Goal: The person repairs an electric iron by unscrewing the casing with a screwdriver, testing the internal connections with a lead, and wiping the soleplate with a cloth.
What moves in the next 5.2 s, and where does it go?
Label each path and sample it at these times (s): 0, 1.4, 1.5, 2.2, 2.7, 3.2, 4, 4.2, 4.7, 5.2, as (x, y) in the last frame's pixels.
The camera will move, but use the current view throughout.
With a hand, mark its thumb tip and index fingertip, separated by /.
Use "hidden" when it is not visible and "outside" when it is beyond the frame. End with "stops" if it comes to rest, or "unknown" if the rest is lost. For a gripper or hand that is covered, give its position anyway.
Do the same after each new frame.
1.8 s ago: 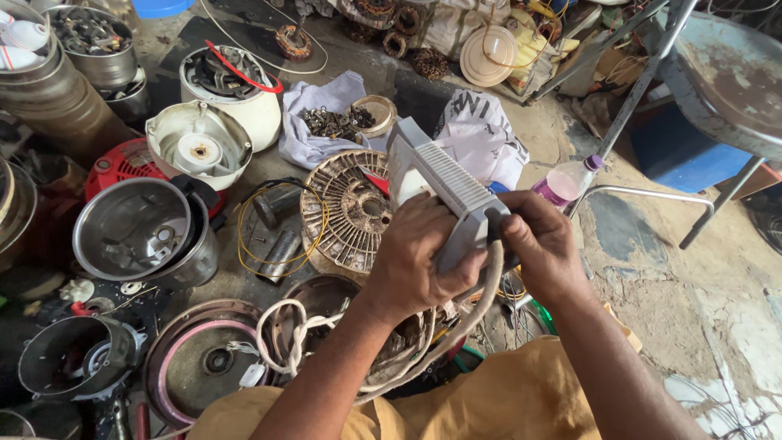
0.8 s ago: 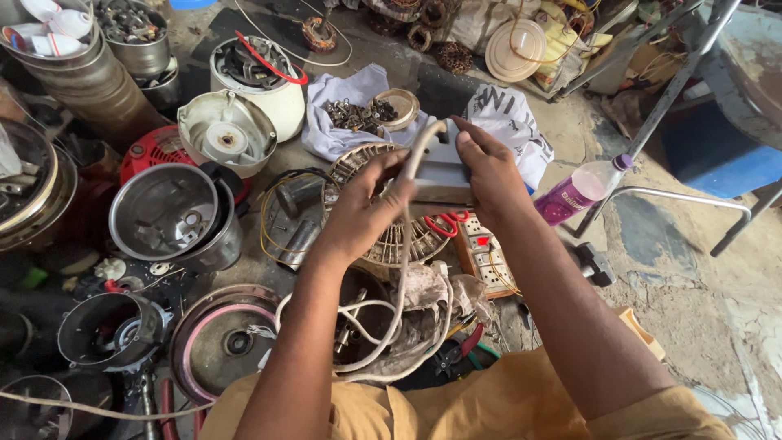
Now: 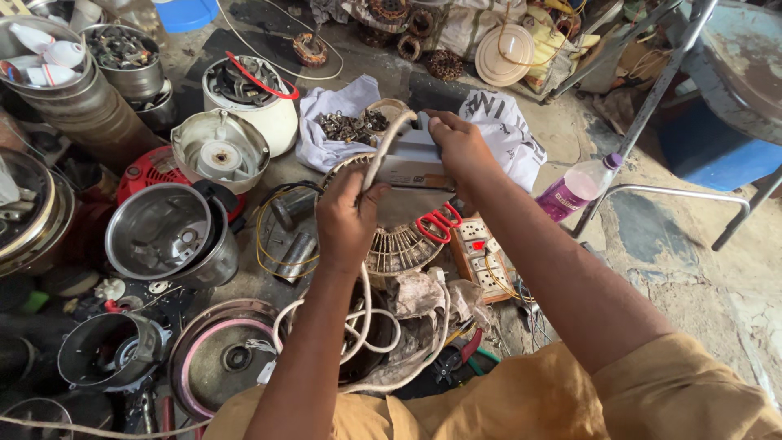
grey electric iron with cord: (413, 156) (382, 202) (383, 212) (389, 221) (391, 213) (382, 214) (382, 219) (381, 216) (387, 212) (380, 216)
left hand: (384, 183)/(372, 168) (374, 216)/(361, 209) (374, 226)/(362, 219) (392, 252)/(372, 229) (388, 240)/(362, 216) (372, 234)/(347, 209) (389, 223)/(364, 206) (386, 223)/(372, 204) (394, 223)/(377, 202) (382, 216)/(368, 196)
right hand: (433, 119)/(421, 116) (417, 218)/(414, 192) (418, 233)/(414, 206) (419, 248)/(416, 225) (414, 238)/(414, 216) (412, 226)/(409, 211) (405, 211)/(394, 215) (409, 209)/(398, 213) (430, 210)/(422, 211) (474, 339)/(472, 332)

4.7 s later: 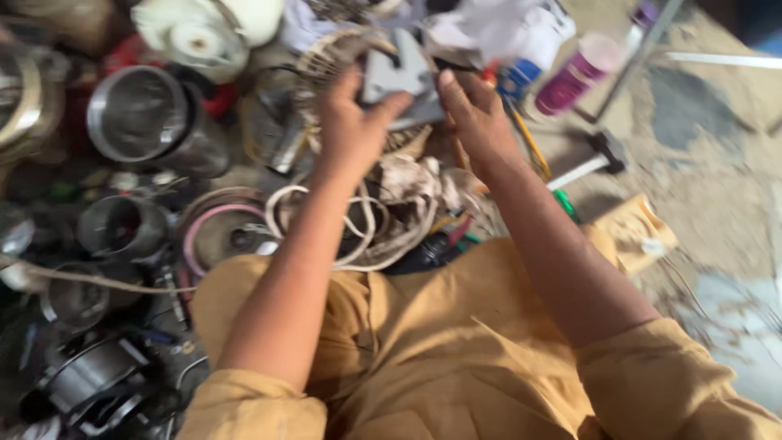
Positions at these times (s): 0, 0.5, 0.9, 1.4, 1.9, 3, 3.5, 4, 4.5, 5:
grey electric iron with cord: (397, 81) (387, 84) (400, 72) (410, 68) (406, 69) (403, 75) (404, 66) (409, 58) stops
green-handled screwdriver with yellow shaft: hidden (438, 220) (438, 220) (438, 220) (438, 220) hidden (460, 226) (556, 92) (533, 79) (510, 73)
small metal screw: hidden hidden hidden hidden (441, 77) (427, 79) (432, 70) (438, 66) (423, 45) (416, 43)
left hand: (405, 94)/(387, 68) (390, 83)/(374, 59) (406, 81)/(382, 49) (417, 88)/(391, 47) (422, 95)/(392, 51) (412, 94)/(386, 54) (412, 84)/(386, 45) (421, 86)/(397, 43) stops
right hand: (450, 81)/(444, 85) (496, 235)/(495, 228) (496, 230)/(496, 226) (540, 182)/(536, 181) (446, 86)/(449, 71) (472, 262)/(467, 256) (438, 247)/(422, 229) (546, 106)/(662, 53) (524, 96)/(604, 29) (501, 87)/(561, 20)

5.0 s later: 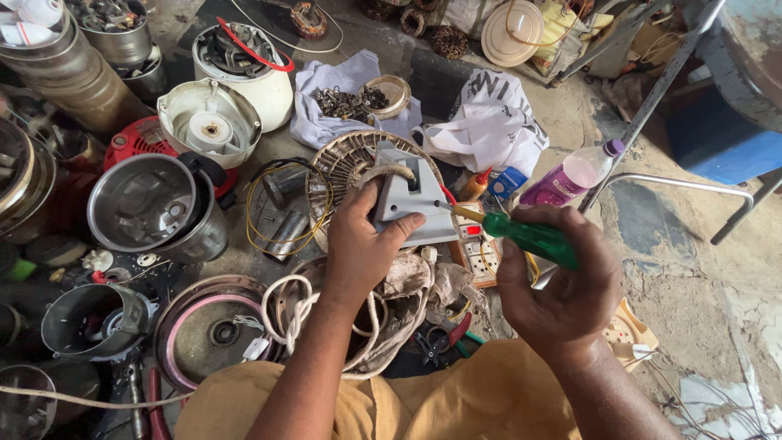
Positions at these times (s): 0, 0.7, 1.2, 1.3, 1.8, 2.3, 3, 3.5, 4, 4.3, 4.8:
green-handled screwdriver with yellow shaft: (513, 230) (490, 232) (499, 224) (491, 228) (498, 224) (485, 226) (486, 224) (476, 223) (475, 226) (478, 225) (466, 237)
small metal screw: (437, 203) (439, 207) (438, 205) (438, 205) (437, 205) (434, 201) (434, 202) (432, 201) (430, 201) (431, 201) (426, 217)
right hand: (505, 239)/(566, 213) (502, 244)/(538, 206) (507, 233)/(534, 200) (503, 237)/(527, 203) (501, 240)/(532, 202) (491, 239)/(528, 192) (485, 241)/(510, 208) (486, 241)/(505, 206) (483, 243)/(501, 208) (469, 232)/(492, 216) (461, 242)/(472, 223)

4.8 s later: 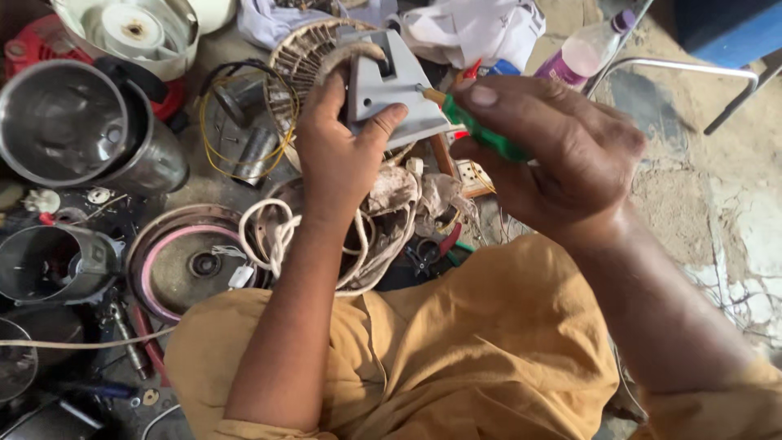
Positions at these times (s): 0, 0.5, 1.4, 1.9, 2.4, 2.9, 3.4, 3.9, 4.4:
grey electric iron with cord: (391, 88) (388, 82) (388, 83) (386, 78) (389, 88) (383, 85) (384, 89) (378, 98) (406, 86)
green-handled screwdriver with yellow shaft: (470, 120) (473, 103) (472, 111) (481, 106) (552, 139) hidden hidden hidden hidden
left hand: (404, 108)/(366, 65) (403, 104)/(366, 62) (400, 104)/(357, 62) (400, 101)/(354, 57) (406, 104)/(364, 57) (391, 103)/(353, 59) (381, 111)/(361, 67) (375, 110)/(349, 62) (412, 120)/(385, 61)
right hand: (465, 126)/(485, 89) (472, 104)/(491, 81) (457, 121)/(502, 93) (456, 117)/(522, 88) (544, 136)/(530, 119) (473, 235)/(478, 234) (482, 226)/(484, 223) (487, 233)/(485, 223) (482, 227)/(487, 218)

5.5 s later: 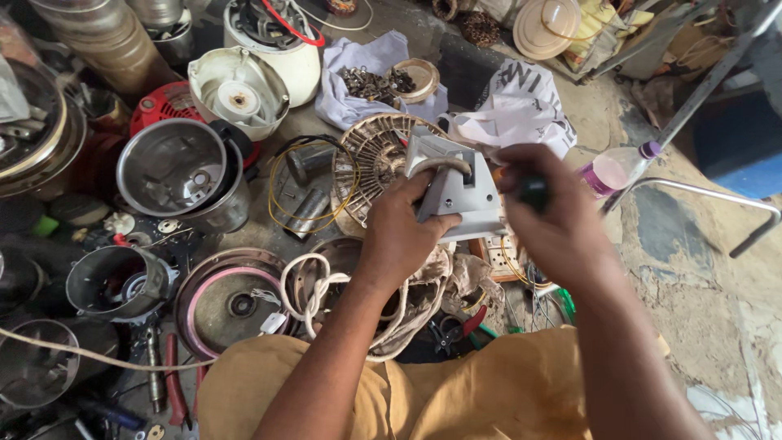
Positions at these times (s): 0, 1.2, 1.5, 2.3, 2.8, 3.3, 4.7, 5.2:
green-handled screwdriver with yellow shaft: (528, 191) (548, 237) (540, 235) (533, 227) (525, 230) (540, 226) (523, 224) (516, 222)
small metal screw: hidden (453, 198) (452, 198) (452, 198) (449, 196) (448, 198) (446, 198) (436, 204)
right hand: (506, 200)/(501, 162) (563, 244)/(606, 234) (560, 245)/(603, 229) (534, 239)/(602, 210) (531, 239)/(592, 211) (549, 237)/(619, 212) (536, 244)/(602, 207) (527, 230)/(586, 186)

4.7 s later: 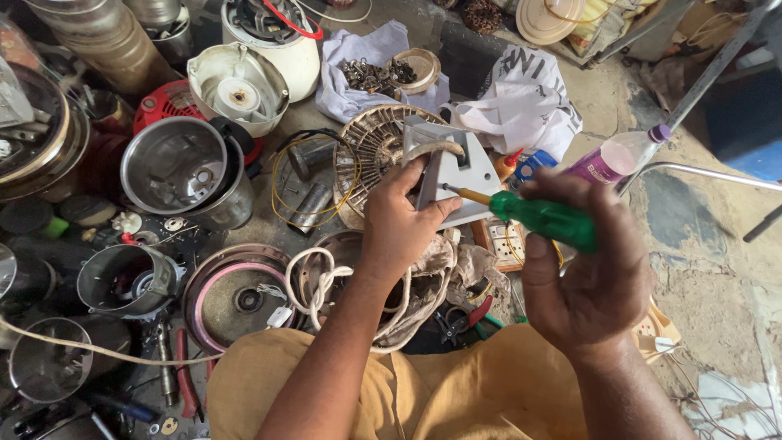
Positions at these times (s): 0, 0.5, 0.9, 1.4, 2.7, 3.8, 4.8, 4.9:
grey electric iron with cord: (452, 170) (444, 174) (444, 178) (441, 175) (444, 171) (439, 170) (466, 173) (477, 173)
green-handled screwdriver with yellow shaft: (523, 211) (516, 210) (506, 209) (504, 204) (492, 209) (476, 207) (549, 227) (574, 236)
small metal screw: (444, 186) (434, 193) (431, 196) (426, 194) (431, 188) (423, 188) (462, 193) (478, 193)
left hand: (460, 202)/(438, 155) (451, 207)/(428, 165) (449, 203)/(424, 161) (446, 203)/(423, 165) (452, 198)/(429, 154) (445, 196)/(423, 157) (478, 205)/(451, 160) (492, 206)/(461, 161)
right hand: (537, 232)/(604, 192) (529, 218)/(588, 171) (520, 222)/(569, 184) (512, 221)/(564, 171) (505, 225)/(531, 186) (478, 221)/(509, 182) (544, 240)/(579, 220) (580, 263)/(590, 239)

